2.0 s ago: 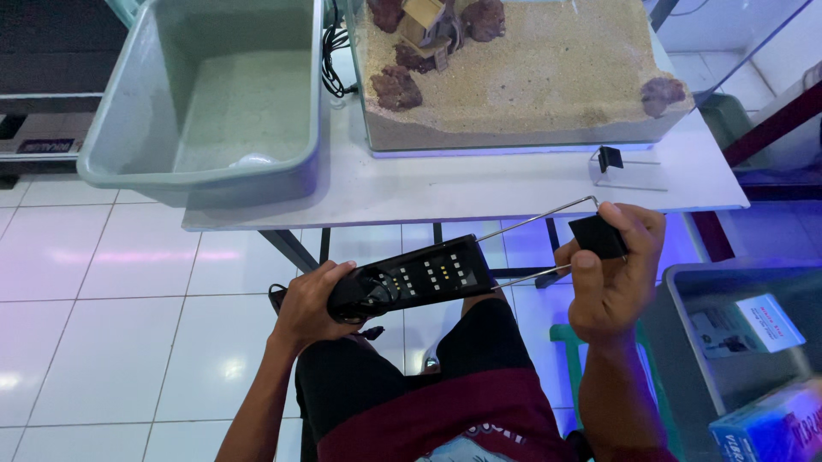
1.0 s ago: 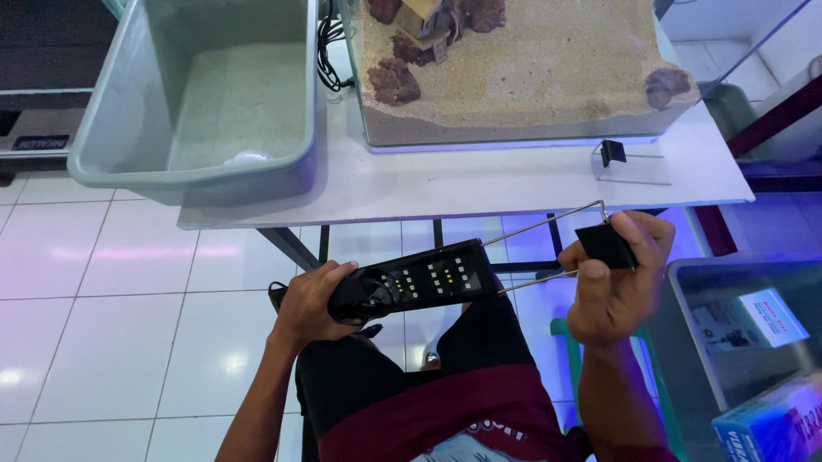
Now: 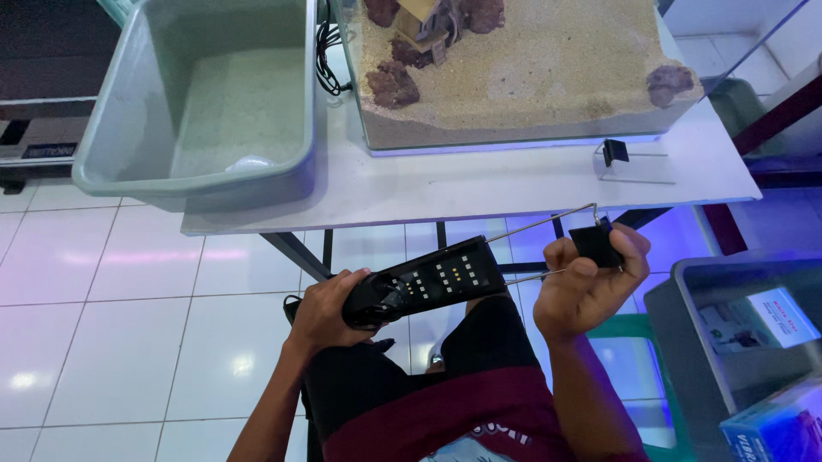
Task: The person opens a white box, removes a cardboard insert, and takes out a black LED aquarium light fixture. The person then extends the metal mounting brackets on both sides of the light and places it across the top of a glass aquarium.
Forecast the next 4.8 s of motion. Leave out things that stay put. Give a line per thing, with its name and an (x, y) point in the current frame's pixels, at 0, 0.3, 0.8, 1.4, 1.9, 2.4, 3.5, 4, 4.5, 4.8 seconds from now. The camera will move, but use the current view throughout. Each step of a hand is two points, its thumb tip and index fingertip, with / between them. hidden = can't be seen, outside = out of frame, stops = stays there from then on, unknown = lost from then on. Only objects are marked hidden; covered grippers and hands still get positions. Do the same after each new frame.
black LED aquarium light: (393, 291) (393, 287) (394, 283) (418, 278) (444, 226) (461, 215) (409, 261) (418, 252) (396, 252) (343, 245)
metal wire bracket with black clip: (583, 246) (533, 244) (517, 222) (515, 200) (479, 65) outside (235, 162) (229, 185) (200, 193) (104, 178)
metal wire bracket with black clip: (620, 158) (620, 158) (620, 158) (620, 158) (620, 158) (620, 158) (620, 158) (620, 158) (617, 154) (614, 193)
left hand: (379, 325)/(373, 268) (382, 320)/(372, 263) (387, 322)/(375, 263) (418, 324)/(398, 267) (468, 268)/(420, 222) (469, 264)/(427, 208) (408, 272)/(407, 209) (423, 253)/(408, 206) (402, 251)/(388, 205) (340, 244)/(335, 193)
right hand: (591, 266)/(620, 237) (545, 272)/(549, 236) (526, 245)/(534, 208) (517, 217)/(519, 183) (490, 293)/(503, 270) (480, 304)/(482, 240) (462, 270)/(449, 226) (558, 171)/(581, 144) (616, 162)/(611, 144) (625, 205)/(615, 211)

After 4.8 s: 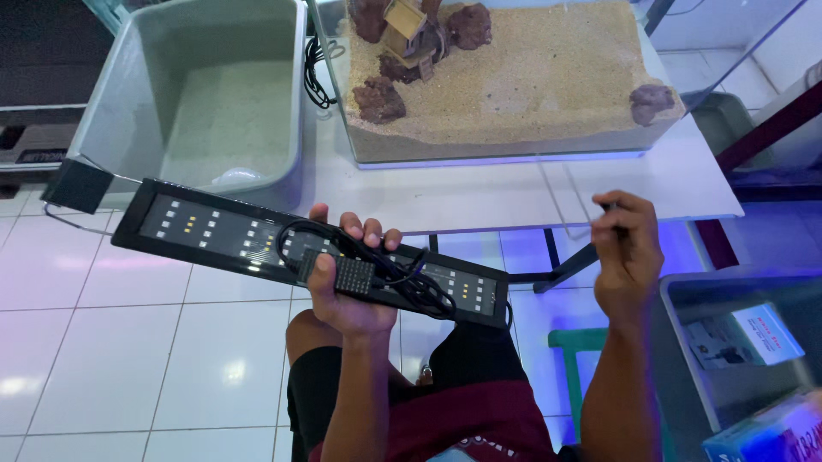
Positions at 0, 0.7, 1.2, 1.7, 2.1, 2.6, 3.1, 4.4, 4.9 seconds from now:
black LED aquarium light: (324, 259) (296, 264) (292, 268) (288, 270) (287, 274) (291, 279) (284, 281) (292, 287) (301, 290)
metal wire bracket with black clip: (81, 194) (81, 196) (79, 203) (69, 210) (65, 216) (69, 218) (54, 221) (36, 287) (52, 295)
metal wire bracket with black clip: (593, 212) (617, 329) (591, 340) (586, 348) (590, 348) (590, 355) (579, 358) (536, 276) (539, 277)
left hand: (321, 259)/(317, 207) (250, 251)/(265, 213) (242, 254)/(258, 216) (238, 257)/(253, 220) (233, 261)/(250, 222) (235, 266)/(254, 226) (228, 269)/(245, 228) (269, 287)/(260, 244) (281, 293)/(271, 250)
right hand: (605, 223)/(596, 229) (606, 336)/(655, 370) (596, 340)/(612, 388) (588, 378)/(607, 401) (594, 344)/(611, 394) (586, 359)/(605, 403) (574, 381)/(597, 405) (519, 289)/(536, 246) (518, 290)/(534, 250)

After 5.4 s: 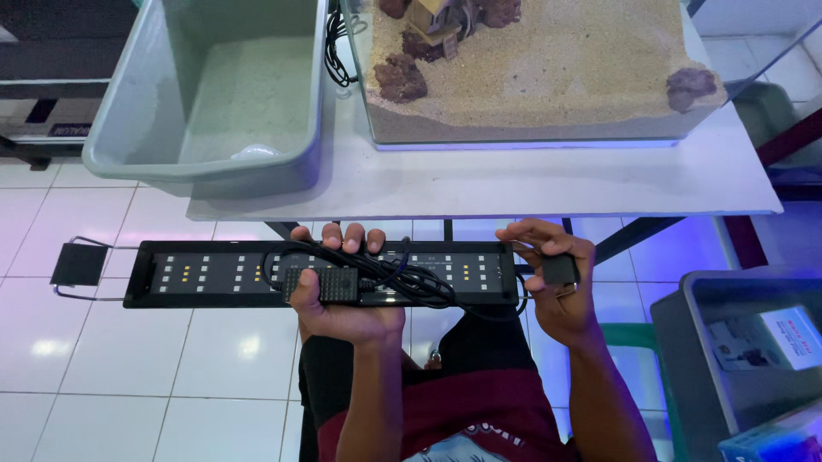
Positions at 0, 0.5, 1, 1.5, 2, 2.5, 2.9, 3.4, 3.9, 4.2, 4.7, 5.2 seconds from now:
black LED aquarium light: (324, 275) (326, 303) (298, 343) (306, 337) (288, 341) (291, 339) (283, 340) (283, 339) (289, 332) (312, 320) (410, 268) (472, 263)
metal wire bracket with black clip: (82, 267) (81, 338) (34, 442) (51, 425) (34, 420) (38, 416) (40, 416) (38, 408) (43, 401) (78, 379) (224, 235) (332, 197)
metal wire bracket with black clip: (556, 271) (528, 262) (502, 260) (512, 255) (491, 260) (504, 259) (492, 260) (490, 265) (490, 259) (490, 245) (607, 305) (625, 309)
left hand: (308, 275)/(298, 231) (300, 311)/(285, 267) (300, 357)/(267, 310) (298, 353)/(275, 305) (315, 343)/(281, 300) (299, 344)/(270, 300) (302, 343)/(270, 300) (309, 342)/(275, 294) (311, 333)/(278, 287) (288, 316)/(297, 282) (402, 274)/(419, 236) (473, 269)/(462, 220)
right hand: (531, 282)/(549, 248) (500, 280)/(532, 223) (487, 271)/(523, 264) (530, 247)/(522, 281) (501, 263)/(513, 272) (516, 253)/(513, 286) (502, 262)/(515, 279) (494, 264)/(512, 283) (492, 258)/(506, 279) (488, 277)/(528, 212) (433, 336)/(407, 255) (510, 306)/(472, 248)

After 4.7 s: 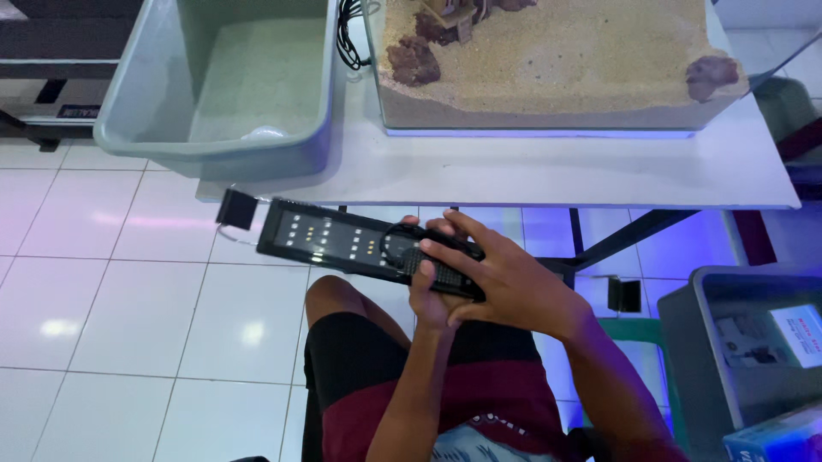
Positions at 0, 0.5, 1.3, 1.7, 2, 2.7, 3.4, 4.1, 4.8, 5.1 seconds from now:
black LED aquarium light: (421, 254) (483, 252) (521, 268) (529, 269) (531, 268) (535, 281) (532, 286) (535, 287) (524, 288) (521, 287)
metal wire bracket with black clip: (238, 214) (345, 182) (394, 233) (403, 230) (401, 222) (399, 233) (393, 248) (400, 244) (394, 234) (394, 238)
metal wire bracket with black clip: (620, 295) (639, 300) (678, 290) (693, 291) (695, 291) (700, 296) (711, 293) (704, 296) (664, 296) (666, 297)
left hand: (414, 260)/(431, 223) (485, 256)/(475, 207) (392, 243)/(399, 204) (415, 241)/(402, 206) (406, 227)/(396, 202) (383, 234)/(387, 186) (387, 250)/(400, 224) (390, 241)/(404, 215) (376, 207)/(397, 217) (384, 195)/(400, 225)
right hand: (442, 323)/(419, 241) (519, 296)/(484, 237) (552, 308)/(519, 256) (564, 305)/(526, 256) (564, 304)/(528, 252) (561, 316)/(534, 265) (556, 321)/(526, 270) (565, 321)/(531, 272) (555, 322)/(523, 271) (550, 319)/(519, 272)

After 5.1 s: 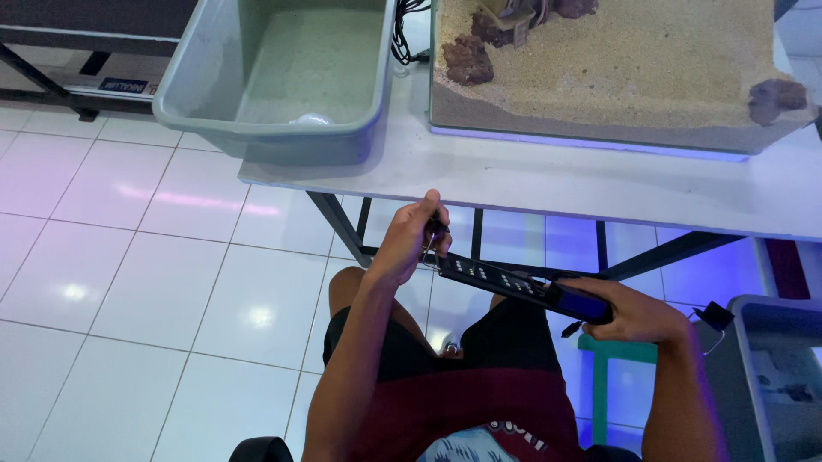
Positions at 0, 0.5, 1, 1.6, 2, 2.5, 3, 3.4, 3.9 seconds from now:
black LED aquarium light: (556, 296) (556, 295) (555, 291) (518, 291) (492, 281) (508, 238) (545, 235) (545, 227) (535, 238)
metal wire bracket with black clip: (434, 235) (438, 229) (440, 227) (380, 213) (346, 186) (517, 27) (787, 127) (801, 87) (779, 244)
metal wire bracket with black clip: (713, 321) (714, 322) (717, 323) (676, 306) hidden hidden hidden hidden (327, 257)
left hand: (435, 191)/(446, 222) (434, 187)/(446, 219) (423, 186)/(455, 206) (528, 324)/(536, 236) (524, 313)/(530, 261) (538, 254)/(501, 188) (575, 275)/(571, 169) (563, 262)/(569, 151) (525, 288)/(603, 190)
right hand: (585, 332)/(555, 281) (585, 331)/(556, 282) (584, 330)/(556, 280) (551, 330)/(520, 279) (532, 322)/(512, 272) (497, 296)/(506, 249) (459, 288)/(458, 265) (534, 289)/(563, 252) (569, 282)/(609, 179)

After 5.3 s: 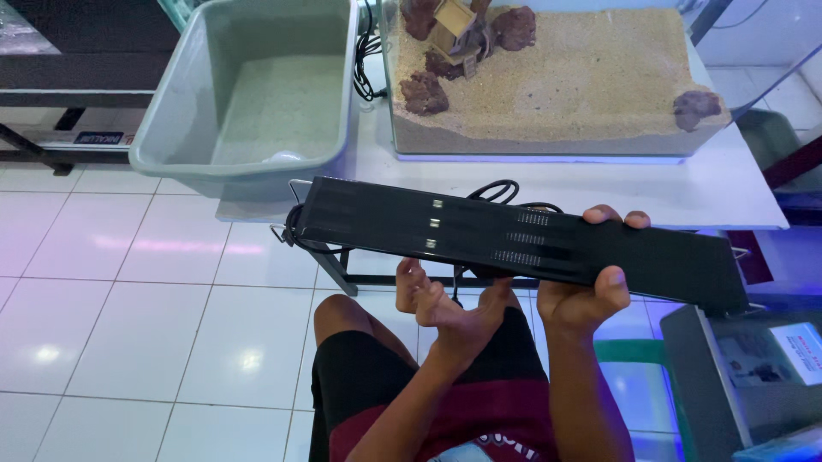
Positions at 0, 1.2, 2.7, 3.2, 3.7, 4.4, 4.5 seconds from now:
black LED aquarium light: (514, 244) (532, 215) (570, 204) (583, 229) (583, 226) (630, 78) (638, 33)
metal wire bracket with black clip: (745, 280) (757, 272) hidden (784, 244) (785, 245) outside hidden
metal wire bracket with black clip: (290, 221) (307, 166) (354, 207) (381, 236) (381, 225) (338, 74) (323, 34)
left hand: (503, 269)/(443, 283) (431, 242)/(398, 215) (345, 215)/(363, 168) (385, 249)/(399, 206) (382, 241)/(399, 204) (335, 93)/(354, 35) (318, 47)/outside
right hand: (613, 269)/(635, 220) (648, 260)/(660, 221) (672, 216)/(680, 179) (672, 234)/(672, 201) (675, 231)/(679, 200) (768, 90)/(764, 53) (788, 43)/(784, 6)

